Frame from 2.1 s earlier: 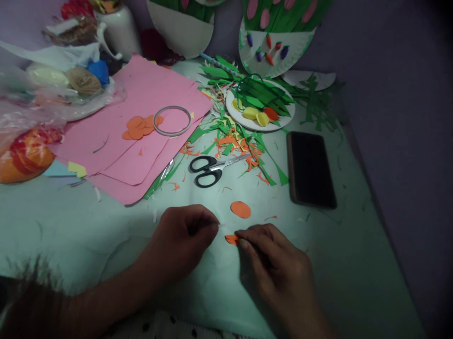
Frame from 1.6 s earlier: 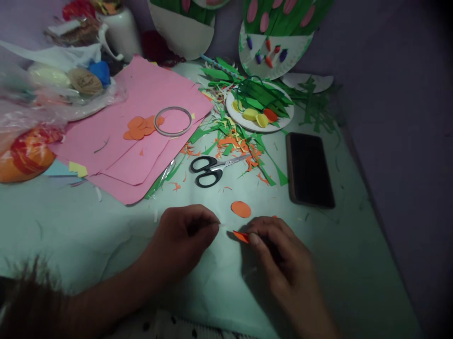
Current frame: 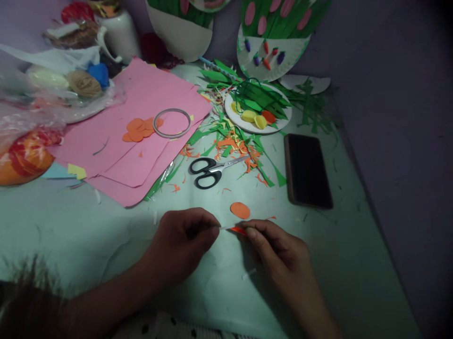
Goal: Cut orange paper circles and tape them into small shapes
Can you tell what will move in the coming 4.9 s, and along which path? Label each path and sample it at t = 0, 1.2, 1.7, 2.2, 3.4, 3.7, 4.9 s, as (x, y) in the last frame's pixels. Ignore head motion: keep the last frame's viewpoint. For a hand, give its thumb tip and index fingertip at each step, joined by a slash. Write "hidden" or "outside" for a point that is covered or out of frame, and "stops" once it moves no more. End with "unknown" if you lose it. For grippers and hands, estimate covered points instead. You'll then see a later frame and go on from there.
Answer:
small white tape strip: (223, 228) (243, 243) (242, 234) (240, 229) stops
left hand: (219, 229)/(218, 237) (231, 242)/(235, 251) (232, 235)/(229, 249) (230, 228)/(229, 241) (231, 231)/(228, 244) (232, 234)/(228, 245) (223, 235)/(219, 246)
right hand: (248, 230)/(238, 229) (252, 244)/(248, 247) (252, 235)/(248, 242) (250, 230)/(245, 232) (246, 232)/(246, 237) (247, 231)/(248, 239) (254, 228)/(266, 241)

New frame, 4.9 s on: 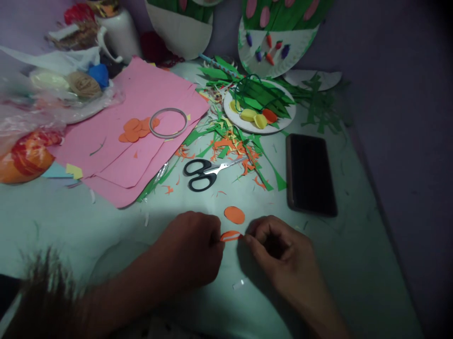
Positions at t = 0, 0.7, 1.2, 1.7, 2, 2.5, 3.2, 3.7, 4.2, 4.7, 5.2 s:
folded orange paper piece: (230, 235) (229, 231) (209, 196) (208, 188) (209, 188) (204, 193) (205, 197) (207, 193) (200, 181) (219, 209) (218, 214)
small white tape strip: (232, 236) hidden hidden (203, 190) (198, 197) (198, 198) hidden hidden hidden hidden hidden
left hand: (214, 241)/(209, 252) (219, 239)/(223, 244) (197, 202)/(192, 207) (194, 197)/(194, 202) (198, 199)/(197, 205) (194, 200)/(198, 210) (191, 202)/(199, 212) (187, 198)/(195, 208) (179, 186)/(183, 193) (199, 214)/(208, 219) (207, 213)/(207, 220)
right hand: (246, 235)/(258, 249) (231, 241)/(233, 240) (192, 196)/(205, 201) (217, 200)/(211, 192) (206, 204)/(192, 198) (205, 208)/(192, 198) (201, 204)/(193, 200) (210, 201)/(203, 201) unknown

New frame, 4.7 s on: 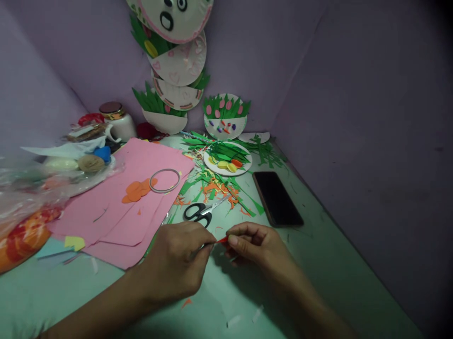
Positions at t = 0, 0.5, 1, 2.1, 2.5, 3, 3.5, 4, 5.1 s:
folded orange paper piece: (222, 241) (223, 246) (226, 257) (229, 256) (226, 251) (228, 257) (229, 263) (229, 261) (227, 259)
flat orange paper oval: (230, 243) (230, 243) (230, 243) (229, 248) (226, 245) (228, 251) (229, 255) (229, 253) (227, 252)
left hand: (210, 246)/(217, 249) (216, 243)/(216, 252) (220, 256)/(217, 266) (221, 257)/(227, 264) (220, 254)/(220, 260) (219, 260)/(221, 266) (221, 264)/(221, 275) (222, 261)/(221, 268) (219, 261)/(221, 267)
right hand: (224, 238)/(226, 237) (224, 249)/(225, 236) (251, 240)/(247, 227) (230, 243)/(235, 239) (234, 241)/(235, 233) (233, 249)/(235, 233) (235, 251)/(236, 232) (234, 250)/(236, 231) (230, 257)/(235, 232)

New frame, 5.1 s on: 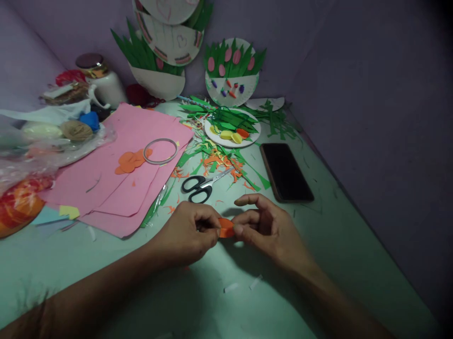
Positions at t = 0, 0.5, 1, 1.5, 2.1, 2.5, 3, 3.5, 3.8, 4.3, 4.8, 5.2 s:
folded orange paper piece: (226, 232) (228, 223) (231, 223) (224, 218) (229, 224) (239, 214) (230, 205) (241, 196) stops
flat orange paper oval: (226, 225) (230, 217) (231, 220) (224, 214) (228, 222) (238, 212) (230, 203) (240, 195) stops
black-handled scissors: (206, 185) (206, 185) (206, 185) (206, 185) (206, 185) (206, 185) (208, 186) (199, 181) (212, 208) (223, 215) stops
left hand: (218, 234)/(219, 239) (226, 229)/(227, 228) (222, 237)/(226, 217) (222, 218)/(217, 222) (228, 227)/(223, 231) (181, 188)/(187, 183) (197, 195)/(203, 191) (192, 194)/(194, 171) (213, 222)/(216, 206) (210, 231)/(225, 208) (210, 230)/(226, 208) (206, 230)/(224, 212)
right hand: (230, 230)/(236, 205) (234, 222)/(249, 203) (236, 219)/(251, 203) (243, 211)/(244, 195) (225, 229)/(233, 204) (236, 213)/(241, 206) (225, 199)/(230, 200) (239, 190)/(240, 195) (243, 189)/(242, 194) (242, 189)/(242, 190) (241, 190)/(239, 190) (240, 190)/(240, 194)

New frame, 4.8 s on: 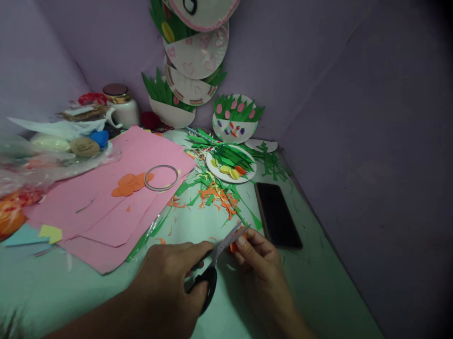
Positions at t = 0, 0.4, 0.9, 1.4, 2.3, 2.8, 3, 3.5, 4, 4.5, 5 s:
folded orange paper piece: (237, 242) (238, 243) (238, 246) (239, 242) (237, 240) (240, 240) (238, 242) (238, 242) (232, 245) (225, 253) (221, 259)
flat orange paper oval: (237, 240) (238, 242) (238, 245) (239, 241) (237, 239) (240, 239) (238, 241) (238, 241) (232, 244) (225, 252) (221, 258)
black-handled scissors: (214, 258) (212, 257) (209, 257) (202, 242) (199, 230) (211, 258) (213, 258) (212, 259) (193, 229) (197, 227) (207, 243)
left hand: (202, 275)/(220, 251) (197, 275)/(217, 255) (192, 275)/(215, 258) (200, 258)/(207, 250) (204, 249)/(204, 232) (198, 281)/(216, 246) (199, 280)/(216, 246) (201, 279)/(217, 256) (186, 251)/(193, 238) (192, 246)/(197, 227) (221, 267)/(211, 240)
right hand: (237, 236)/(235, 235) (236, 237)/(235, 240) (235, 239)/(235, 240) (237, 235)/(237, 236) (238, 237)/(243, 233) (239, 238)/(242, 232) (237, 240)/(242, 233) (233, 240)/(239, 235) (225, 243)/(229, 224) (220, 253)/(226, 240) (215, 258)/(217, 256)

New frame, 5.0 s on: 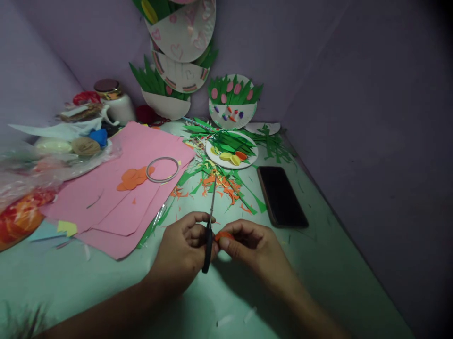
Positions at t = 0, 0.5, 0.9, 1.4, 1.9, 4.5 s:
folded orange paper piece: (224, 239) (238, 229) (236, 230) (235, 231) (224, 234) hidden
flat orange paper oval: (224, 238) (238, 228) (236, 229) (235, 230) (224, 233) hidden
black-handled scissors: (210, 226) (212, 238) (212, 237) (212, 239) (206, 214) (216, 218)
left hand: (225, 247)/(214, 223) (197, 255)/(216, 234) (197, 255)/(221, 232) (196, 255)/(215, 248) (194, 232)/(201, 207) (120, 190)/(119, 186)
right hand: (217, 238)/(220, 237) (233, 224)/(234, 226) (232, 227)/(231, 227) (233, 226)/(232, 229) (224, 231)/(224, 235) unknown

